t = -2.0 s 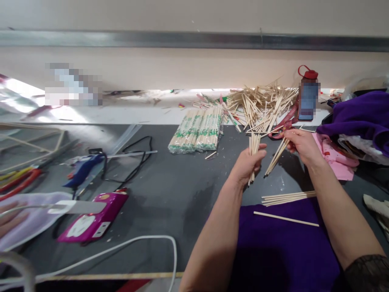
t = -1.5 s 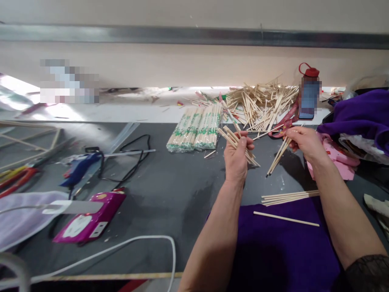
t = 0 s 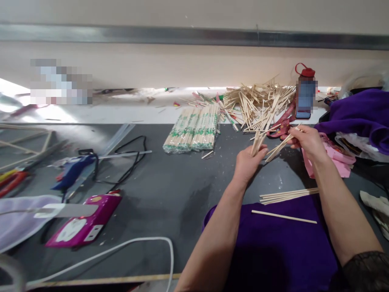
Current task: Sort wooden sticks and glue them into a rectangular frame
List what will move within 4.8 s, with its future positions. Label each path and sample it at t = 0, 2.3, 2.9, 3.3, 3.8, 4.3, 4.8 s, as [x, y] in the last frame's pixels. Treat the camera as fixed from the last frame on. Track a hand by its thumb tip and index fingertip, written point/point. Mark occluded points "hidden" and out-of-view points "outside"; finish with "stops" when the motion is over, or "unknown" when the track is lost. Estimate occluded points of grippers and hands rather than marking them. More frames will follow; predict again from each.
large bunch of wooden sticks: [257, 146] [255, 147] [263, 142] [265, 146] [264, 147] [263, 147] [268, 148]
small bunch of wooden sticks: [279, 148] [273, 172] stops
right hand: [289, 130]/[289, 133] [251, 150]/[252, 152] [264, 140]/[264, 139] [271, 141]/[269, 141] [272, 140]/[271, 145] [275, 135]/[273, 136] [278, 139]/[277, 142]

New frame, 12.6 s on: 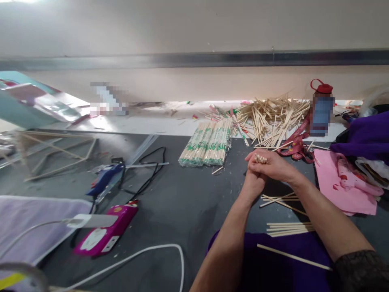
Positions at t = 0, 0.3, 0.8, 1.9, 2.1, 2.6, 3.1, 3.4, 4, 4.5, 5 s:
large bunch of wooden sticks: [260, 161] [260, 159] [264, 162] [247, 165] [250, 166] [255, 168] [266, 169] [264, 169] [264, 230] [249, 207] [244, 194]
single thin wooden stick: hidden hidden hidden [278, 202] [277, 204] [291, 216] [291, 216] [291, 216] [295, 211] [286, 214] [277, 218]
left hand: [271, 167]/[268, 159] [270, 168]/[268, 168] [270, 170]/[271, 171] [254, 159]/[256, 158] [256, 160]/[259, 159] [262, 162]/[267, 164] [274, 173]/[274, 171] [274, 175]/[271, 171] [263, 234]/[264, 246] [241, 215]/[244, 221] [236, 202]/[238, 205]
right hand: [251, 167]/[252, 172] [257, 168]/[249, 155] [264, 150]/[262, 154] [287, 176]/[291, 177] [288, 175]/[287, 175] [268, 182]/[267, 186] [272, 173]/[264, 151] [266, 180]/[257, 153] [302, 193]/[297, 195] [295, 191]/[292, 194] [288, 201]/[285, 205]

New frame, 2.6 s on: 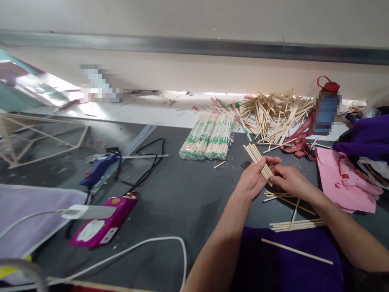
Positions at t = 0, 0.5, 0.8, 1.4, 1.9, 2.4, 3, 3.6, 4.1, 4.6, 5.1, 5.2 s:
large bunch of wooden sticks: [260, 164] [271, 165] [270, 165] [270, 225] [252, 201] [246, 189] [246, 192] [245, 194] [246, 196] [245, 200] [241, 201] [241, 201]
small bunch of wooden sticks: [286, 198] [286, 198] [286, 198] [289, 197] [288, 197] [288, 205] [293, 203] [286, 207] [291, 213] [284, 226] stops
single long wooden stick: [297, 251] [297, 251] [297, 251] [297, 251] [297, 251] [297, 251] [297, 251] [297, 251] [297, 251] [298, 244] [312, 240] [314, 242]
single thin wooden stick: [295, 211] [295, 211] [295, 211] [299, 207] [289, 210] [280, 213] [287, 209] hidden hidden hidden hidden hidden
left hand: [266, 158]/[272, 160] [279, 169]/[278, 167] [279, 171]/[275, 167] [270, 229]/[271, 240] [245, 209]/[248, 215] [238, 196]/[241, 200] [241, 197]/[239, 200] [241, 202]/[242, 197] [243, 204]/[243, 197] [242, 209]/[241, 200] [231, 202]/[233, 202] [232, 200]/[234, 202]
right hand: [271, 178]/[271, 182] [279, 169]/[272, 147] [273, 175]/[265, 148] [305, 190]/[299, 191] [298, 188]/[295, 190] [291, 197]/[287, 201] [302, 185]/[297, 186] [297, 201]/[297, 204] [301, 207]/[296, 208] [301, 251]/[300, 250] [286, 220]/[289, 219] [280, 212]/[281, 210]

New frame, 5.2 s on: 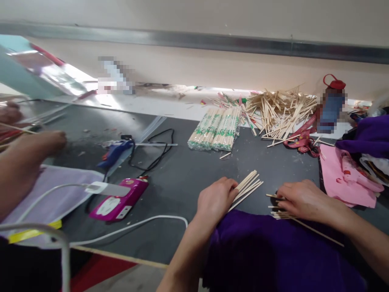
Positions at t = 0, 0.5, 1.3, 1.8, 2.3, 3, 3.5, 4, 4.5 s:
large bunch of wooden sticks: [244, 190] [238, 190] [237, 190] [240, 181] [242, 178] [244, 182] [249, 182] stops
short wooden stick piece: [226, 156] [226, 156] [226, 156] [226, 156] [226, 156] [226, 156] [227, 154] [272, 164] [325, 142]
left hand: [235, 188]/[237, 191] [236, 178]/[236, 183] [228, 177]/[231, 177] [239, 193]/[238, 191] [244, 196]/[242, 200] [231, 166]/[233, 166] [226, 154]/[223, 156] [268, 166]/[269, 166] [236, 164]/[233, 164]
right hand: [280, 201]/[282, 200] [260, 176]/[262, 179] [255, 177]/[255, 179] [260, 181]/[259, 182] [259, 187]/[257, 186] [263, 184]/[262, 184] [261, 185]/[262, 185] [272, 166]/[270, 167] [328, 144]/[330, 139]

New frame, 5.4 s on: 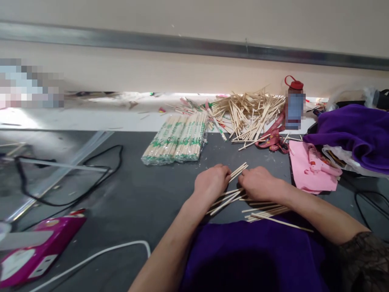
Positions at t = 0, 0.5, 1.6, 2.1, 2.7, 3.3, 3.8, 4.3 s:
large bunch of wooden sticks: [226, 191] [229, 200] stops
a few wooden sticks: hidden [235, 160] [240, 156] [245, 156] [249, 154] [248, 164] [259, 155] [263, 151]
left hand: [229, 175]/[229, 178] [207, 146]/[207, 141] [243, 152]/[247, 153] [249, 165]/[251, 169] [249, 165]/[250, 173] [248, 171]/[247, 178] [248, 176]/[248, 181] [239, 173]/[241, 173]
right hand: [247, 186]/[243, 184] [254, 165]/[253, 167] [243, 167]/[248, 174] [248, 158]/[241, 148] [246, 158]/[243, 160] [248, 152]/[242, 153] [270, 132]/[268, 132] [275, 127]/[274, 127]

